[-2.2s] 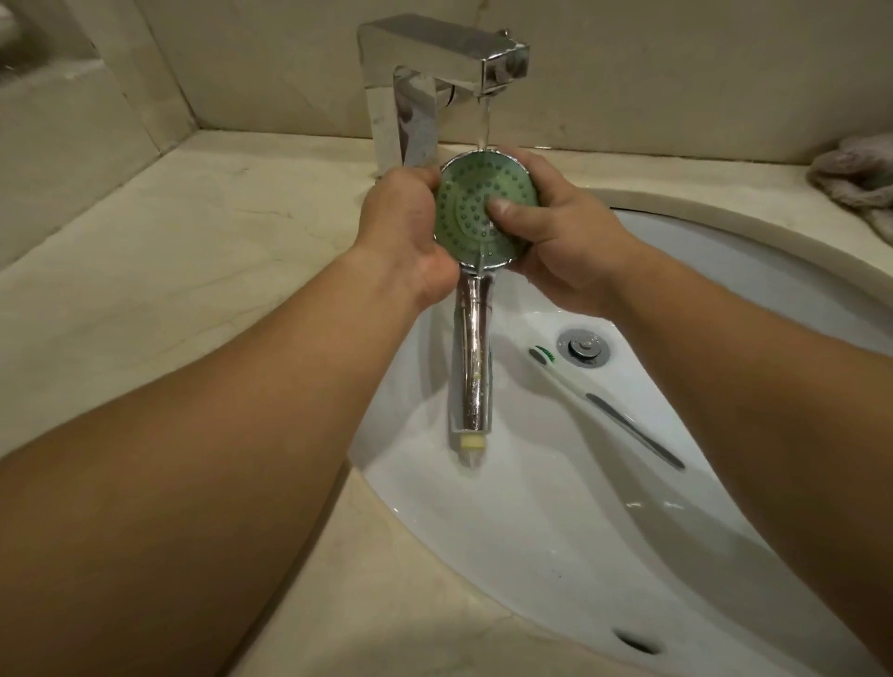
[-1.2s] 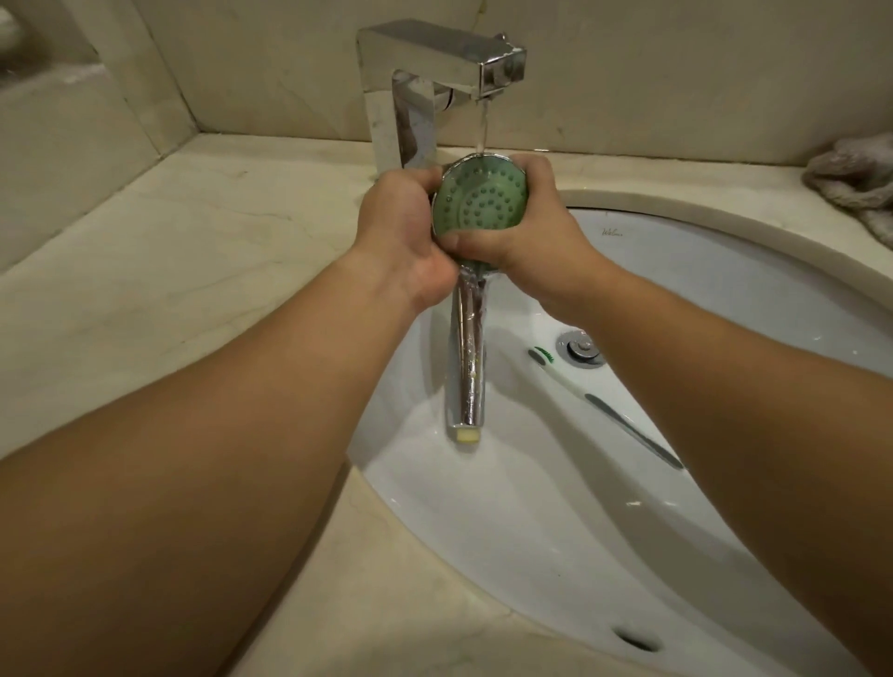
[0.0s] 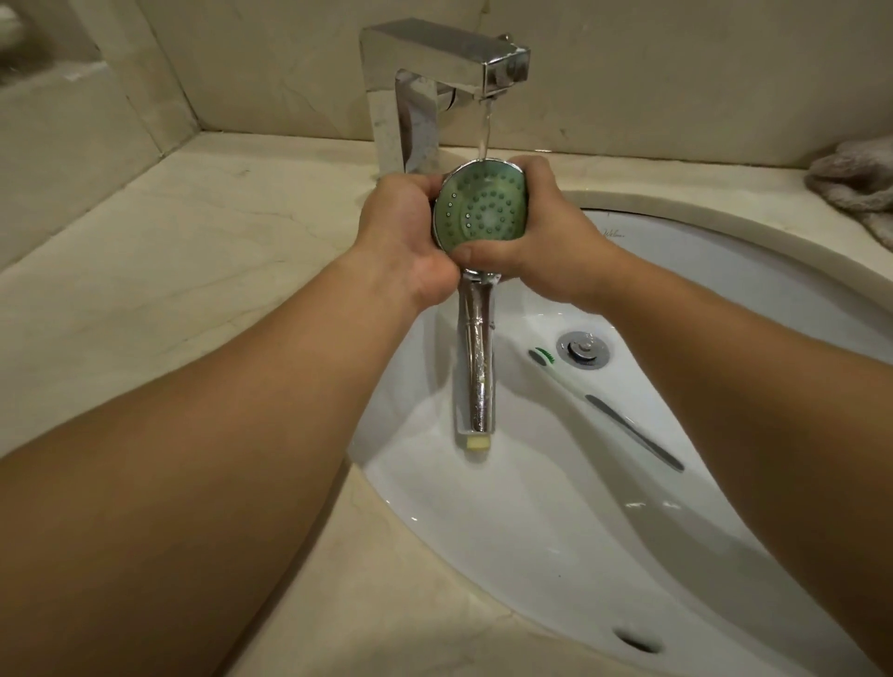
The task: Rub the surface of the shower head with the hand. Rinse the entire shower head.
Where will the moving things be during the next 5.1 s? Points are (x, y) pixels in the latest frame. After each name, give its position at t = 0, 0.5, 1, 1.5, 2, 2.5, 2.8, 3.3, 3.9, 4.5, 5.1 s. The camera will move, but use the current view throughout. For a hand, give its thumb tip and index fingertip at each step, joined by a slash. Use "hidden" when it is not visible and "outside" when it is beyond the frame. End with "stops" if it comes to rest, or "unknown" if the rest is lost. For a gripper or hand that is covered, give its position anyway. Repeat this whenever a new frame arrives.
chrome shower head with green face: (480, 275) (477, 269) (485, 276) (474, 279) (474, 267) (477, 276) (483, 274) (529, 261) (498, 259) (489, 248) (496, 250)
left hand: (447, 194)/(492, 187) (436, 191)/(477, 186) (461, 192)/(509, 187) (441, 194)/(479, 184) (439, 176)/(477, 179) (455, 179)/(472, 183) (460, 183)/(480, 183) (466, 173)/(490, 206) (453, 181)/(505, 205) (438, 162)/(483, 165) (459, 167)/(501, 189)
right hand: (454, 252)/(497, 178) (509, 218)/(496, 173) (483, 151)/(494, 191) (462, 271)/(494, 176) (514, 177)/(496, 165) (465, 276)/(500, 185) (488, 259)/(515, 172) (503, 211)/(495, 211) (507, 169)/(522, 140) (461, 199)/(480, 127) (533, 268)/(535, 240)

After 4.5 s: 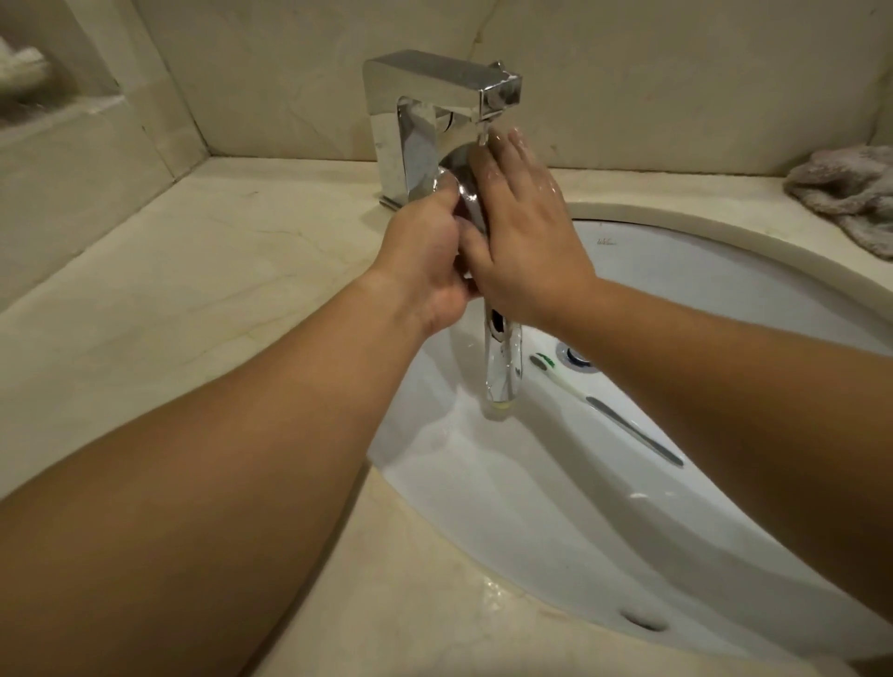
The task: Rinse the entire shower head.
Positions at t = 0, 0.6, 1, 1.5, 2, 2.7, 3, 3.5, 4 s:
chrome shower head with green face: (488, 258) (495, 260) (485, 261) (493, 265) (534, 251) (545, 361) (509, 376) (490, 336) (491, 341)
left hand: (439, 180)/(480, 181) (458, 184)/(498, 203) (444, 184)/(494, 214) (463, 190)/(494, 225) (488, 160)/(537, 204) (513, 261)/(488, 276) (515, 245)/(514, 254) (510, 215)/(504, 206) (491, 214)/(493, 175)
right hand: (461, 213)/(477, 147) (531, 276)/(532, 249) (513, 197)/(489, 237) (540, 193)/(503, 248) (564, 232)/(537, 281) (562, 363)/(554, 347) (528, 396)/(525, 361) (481, 314)/(474, 298) (475, 319)/(478, 310)

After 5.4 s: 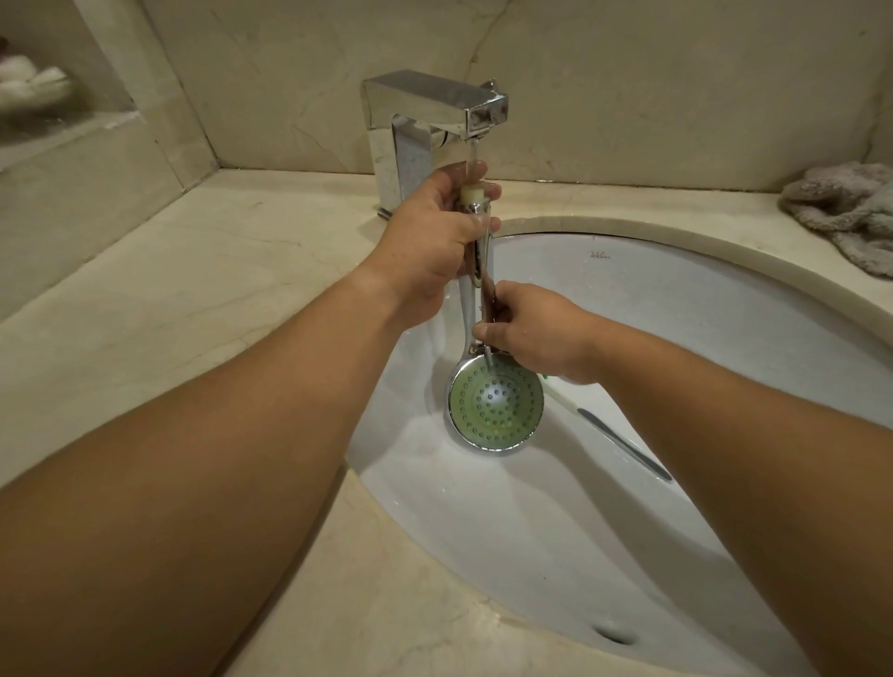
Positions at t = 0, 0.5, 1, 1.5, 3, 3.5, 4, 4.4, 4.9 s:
chrome shower head with green face: (484, 350) (484, 350) (484, 351) (478, 341) (479, 332) stops
left hand: (476, 225)/(484, 177) (477, 227)/(483, 176) (475, 226)/(483, 176) (470, 219)/(480, 167) stops
right hand: (470, 326)/(478, 319) (469, 325)/(479, 321) (469, 325)/(479, 321) (466, 313)/(473, 305) (471, 304)/(479, 301) stops

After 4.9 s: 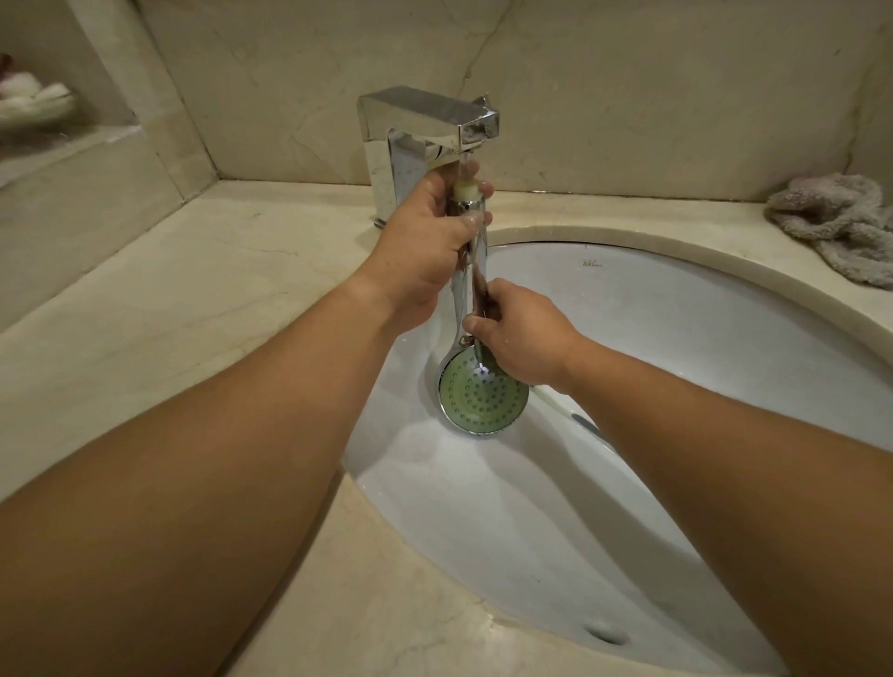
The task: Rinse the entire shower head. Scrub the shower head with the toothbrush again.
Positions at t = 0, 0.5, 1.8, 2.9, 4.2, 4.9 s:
chrome shower head with green face: (473, 341) (490, 353) (470, 310) (465, 299) (460, 298) (457, 300)
green and white toothbrush: (582, 422) (582, 422) (586, 426) (556, 273) (536, 286) (529, 280)
left hand: (472, 220)/(475, 173) (439, 184)/(483, 174) (466, 243)/(481, 254) (444, 201)/(492, 251) (456, 201)/(493, 247) (456, 203)/(492, 248)
right hand: (464, 312)/(474, 309) (465, 341)/(461, 312) (552, 422)/(597, 411) (513, 262)/(527, 270) (513, 282)/(520, 286) (502, 279)/(504, 283)

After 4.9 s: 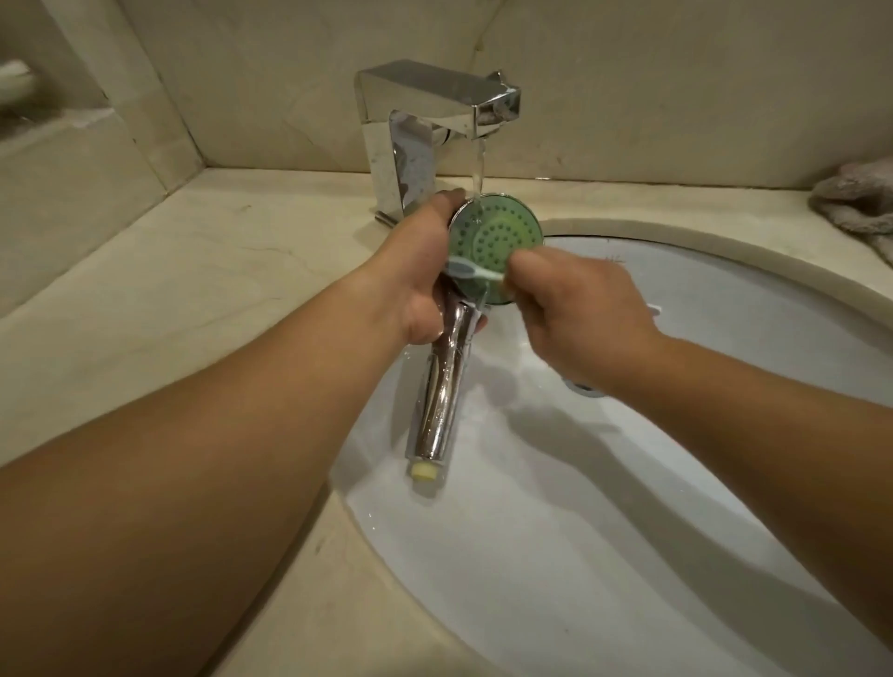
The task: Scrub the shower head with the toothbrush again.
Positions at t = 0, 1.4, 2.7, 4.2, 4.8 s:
chrome shower head with green face: (467, 302) (469, 295) (474, 291) (463, 291) (463, 280)
green and white toothbrush: (554, 286) (555, 270) (578, 226) (576, 248) (582, 258)
left hand: (466, 194)/(505, 244) (463, 188)/(505, 231) (464, 193)/(513, 229) (445, 185)/(497, 223) (434, 184)/(486, 220)
right hand: (519, 282)/(521, 286) (482, 219)/(511, 266) (495, 199)/(534, 245) (499, 217)/(538, 261) (514, 223)/(545, 271)

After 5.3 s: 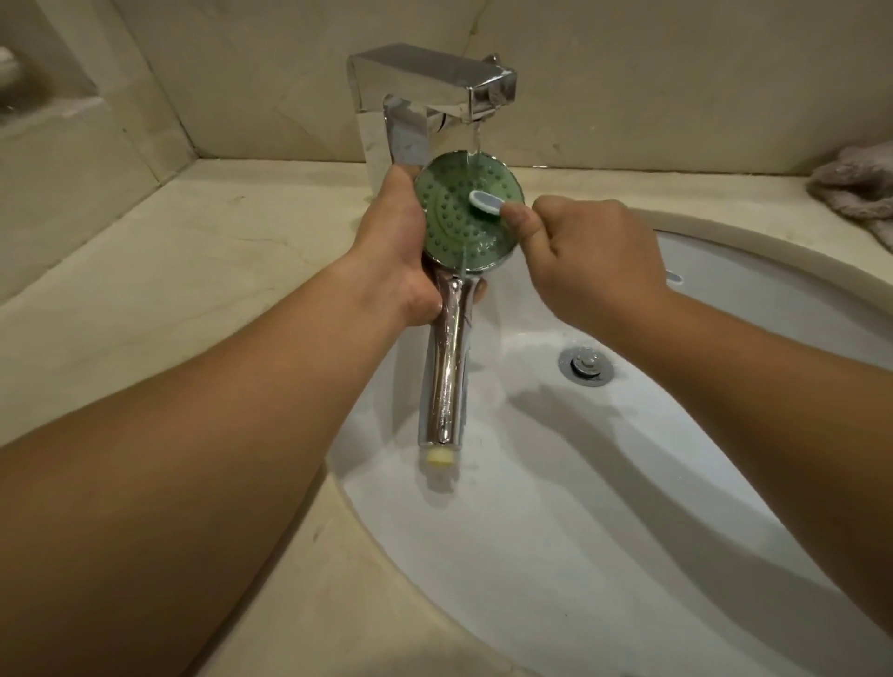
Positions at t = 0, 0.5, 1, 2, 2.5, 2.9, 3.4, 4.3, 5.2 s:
green and white toothbrush: (575, 240) (586, 237) (583, 247) (557, 254) (571, 223) (553, 244) (556, 242) (564, 244) (579, 269)
left hand: (430, 167)/(487, 205) (431, 171)/(487, 209) (433, 173)/(487, 208) (437, 168)/(489, 207) (454, 180)/(493, 212) (452, 174)/(492, 211) (453, 182)/(502, 204) (446, 173)/(496, 197) (422, 169)/(478, 202)
right hand: (508, 203)/(538, 253) (515, 204)/(546, 251) (512, 212)/(547, 259) (485, 224)/(524, 259) (488, 185)/(532, 233) (470, 203)/(518, 248) (466, 220)/(519, 253) (482, 242)/(539, 267) (518, 234)/(556, 281)

